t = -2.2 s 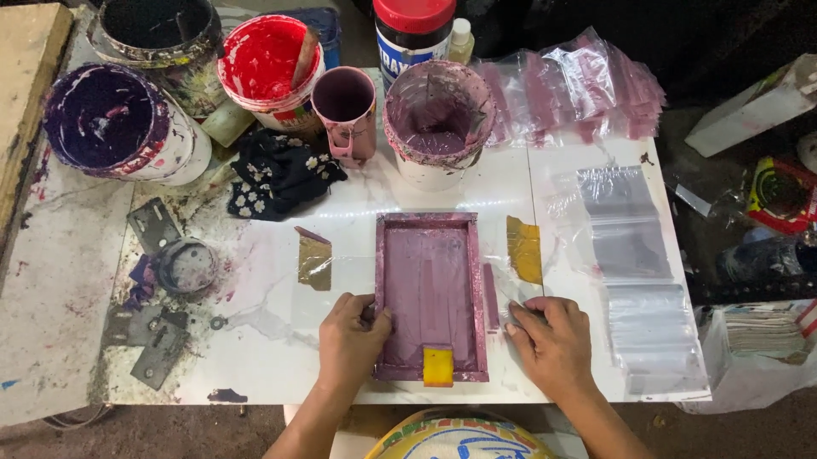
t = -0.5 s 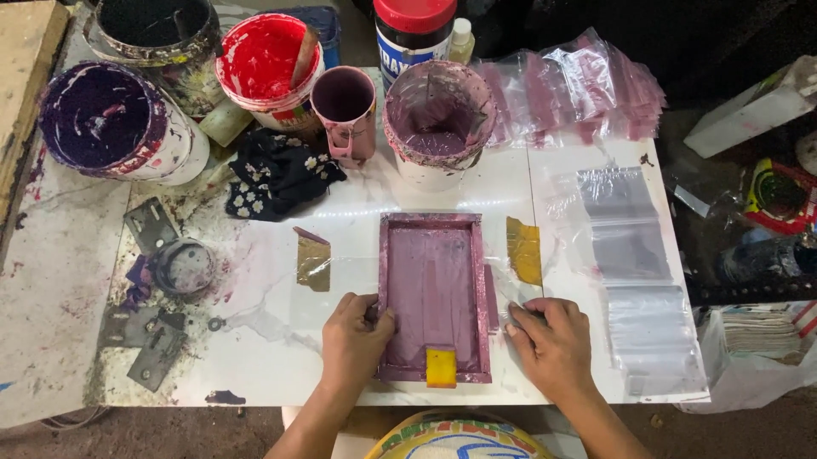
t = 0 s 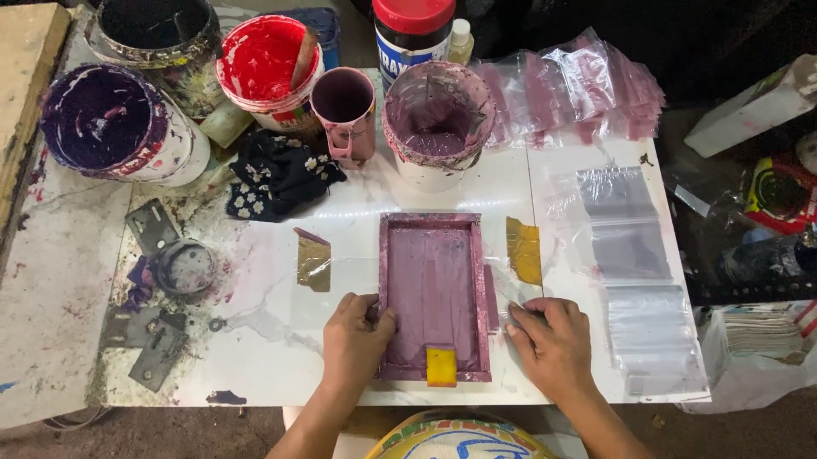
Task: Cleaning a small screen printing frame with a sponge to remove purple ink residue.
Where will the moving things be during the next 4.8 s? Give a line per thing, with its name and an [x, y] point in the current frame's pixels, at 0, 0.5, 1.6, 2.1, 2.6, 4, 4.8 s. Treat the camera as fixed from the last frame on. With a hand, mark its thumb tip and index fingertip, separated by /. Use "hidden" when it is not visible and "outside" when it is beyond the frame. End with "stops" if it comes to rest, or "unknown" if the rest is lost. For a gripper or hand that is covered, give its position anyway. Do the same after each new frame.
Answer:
small yellow sponge squeegee: [440, 366] [440, 366] [440, 366] [440, 366] [434, 370] [445, 360] [434, 249]
left hand: [388, 315]/[381, 309] [387, 314]/[382, 307] [388, 309]/[380, 299] [382, 329]/[369, 301] [412, 363]/[387, 311] [431, 373]/[391, 310] [428, 374]/[390, 312]
right hand: [513, 323]/[511, 307] [513, 323]/[510, 307] [513, 321]/[512, 306] [517, 335]/[516, 317] [435, 378]/[434, 357] [452, 356]/[466, 351] [438, 244]/[445, 244]

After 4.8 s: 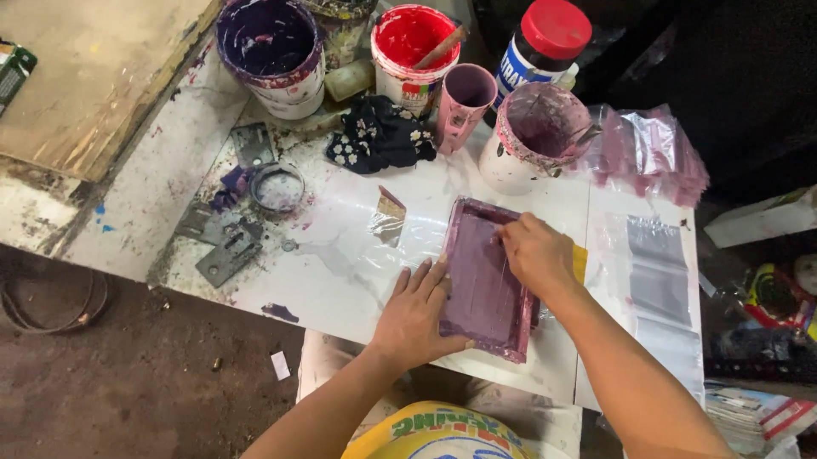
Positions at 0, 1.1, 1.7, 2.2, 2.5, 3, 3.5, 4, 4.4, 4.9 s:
small yellow sponge squeegee: [503, 236] [509, 272] [476, 290] [505, 247] [496, 253] [478, 225] [461, 318] [508, 270] [483, 315] [499, 228]
right hand: [504, 235]/[508, 237] [509, 279]/[514, 283] [470, 299]/[473, 300] [505, 252]/[511, 251] [496, 258]/[499, 257] [478, 227]/[481, 228] [470, 325]/[472, 330] [508, 271]/[515, 273] [479, 314]/[480, 314] [500, 232]/[502, 231]

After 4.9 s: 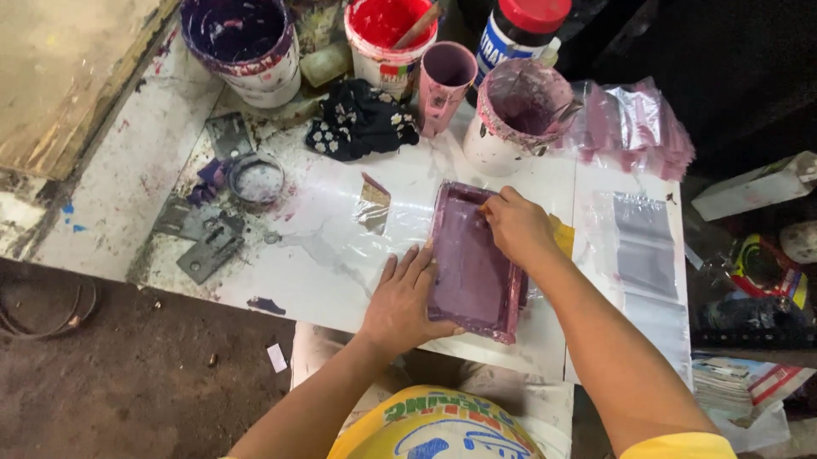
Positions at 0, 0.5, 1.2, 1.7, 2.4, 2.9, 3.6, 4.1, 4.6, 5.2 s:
small yellow sponge squeegee: [486, 210] [477, 233] [488, 238] [482, 214] [477, 267] [477, 259] [462, 231] [486, 229] [463, 302] [486, 268]
right hand: [488, 214]/[489, 213] [478, 240]/[480, 243] [486, 241]/[488, 241] [482, 219]/[483, 215] [481, 267]/[481, 264] [470, 268]/[469, 267] [464, 234]/[464, 234] [488, 231]/[487, 227] [468, 311]/[464, 312] [480, 271]/[483, 268]

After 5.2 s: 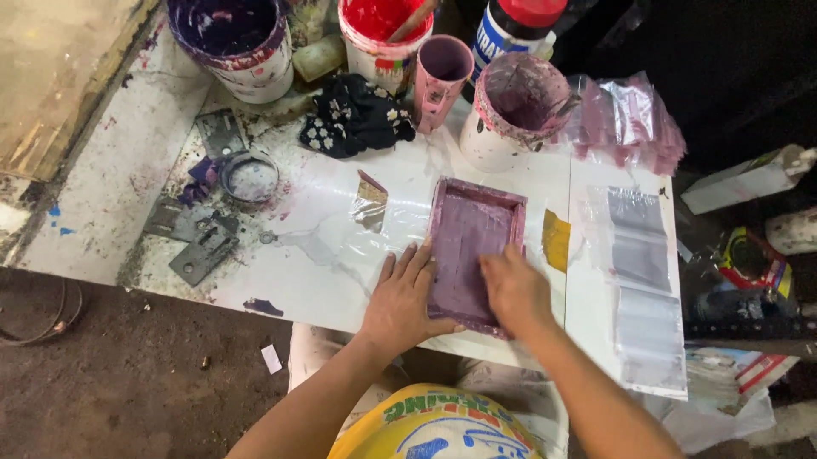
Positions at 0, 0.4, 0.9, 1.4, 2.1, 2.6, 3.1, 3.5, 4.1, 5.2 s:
small yellow sponge squeegee: [485, 265] [488, 224] [465, 300] [487, 205] [478, 250] [464, 271] [494, 212] [473, 284] [485, 209] [474, 243]
right hand: [479, 268]/[482, 265] [488, 229]/[490, 222] [468, 309]/[462, 305] [484, 211]/[485, 209] [479, 252]/[478, 246] [466, 275]/[465, 274] [494, 219]/[497, 216] [471, 291]/[464, 290] [486, 214]/[486, 211] [472, 248]/[472, 246]

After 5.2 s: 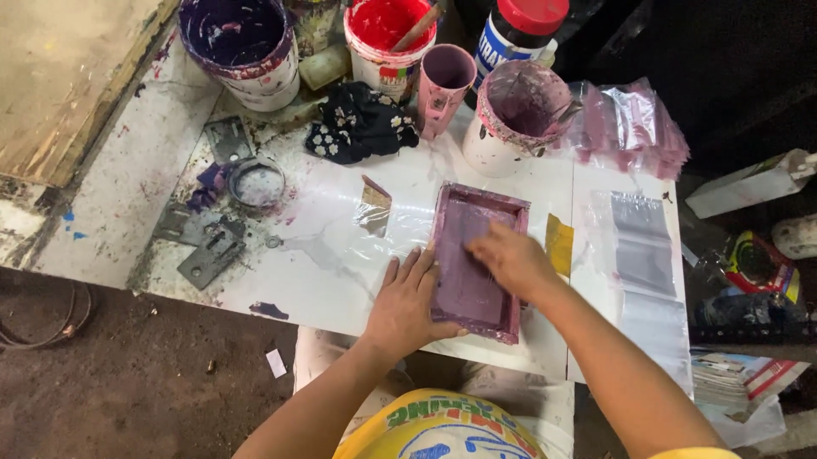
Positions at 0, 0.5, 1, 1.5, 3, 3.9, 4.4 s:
small yellow sponge squeegee: [476, 247] [498, 232] [481, 299] [489, 216] [480, 269] [480, 278] [482, 236]
right hand: [474, 252]/[474, 250] [497, 236]/[497, 233] [476, 303]/[475, 300] [492, 220]/[490, 214] [486, 278]/[480, 272] [478, 281]/[479, 277] [480, 243]/[482, 241]

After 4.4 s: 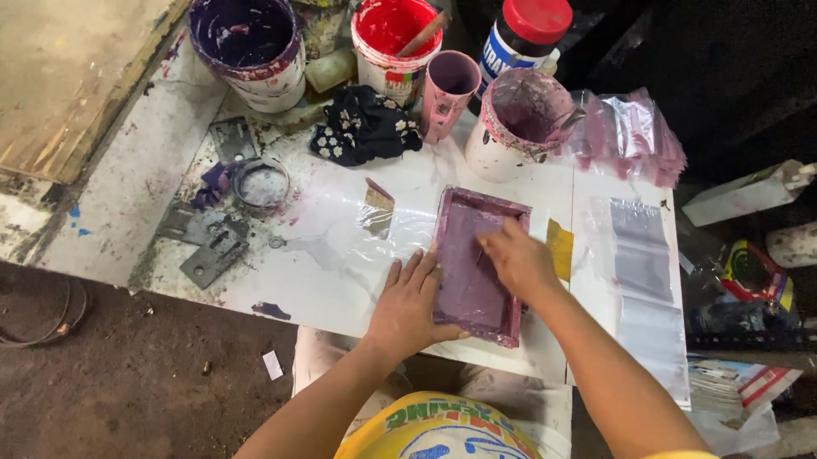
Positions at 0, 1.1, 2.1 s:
small yellow sponge squeegee: [485, 241] [480, 249] [471, 312]
right hand: [483, 248]/[485, 245] [483, 252]/[481, 250] [474, 313]/[468, 304]

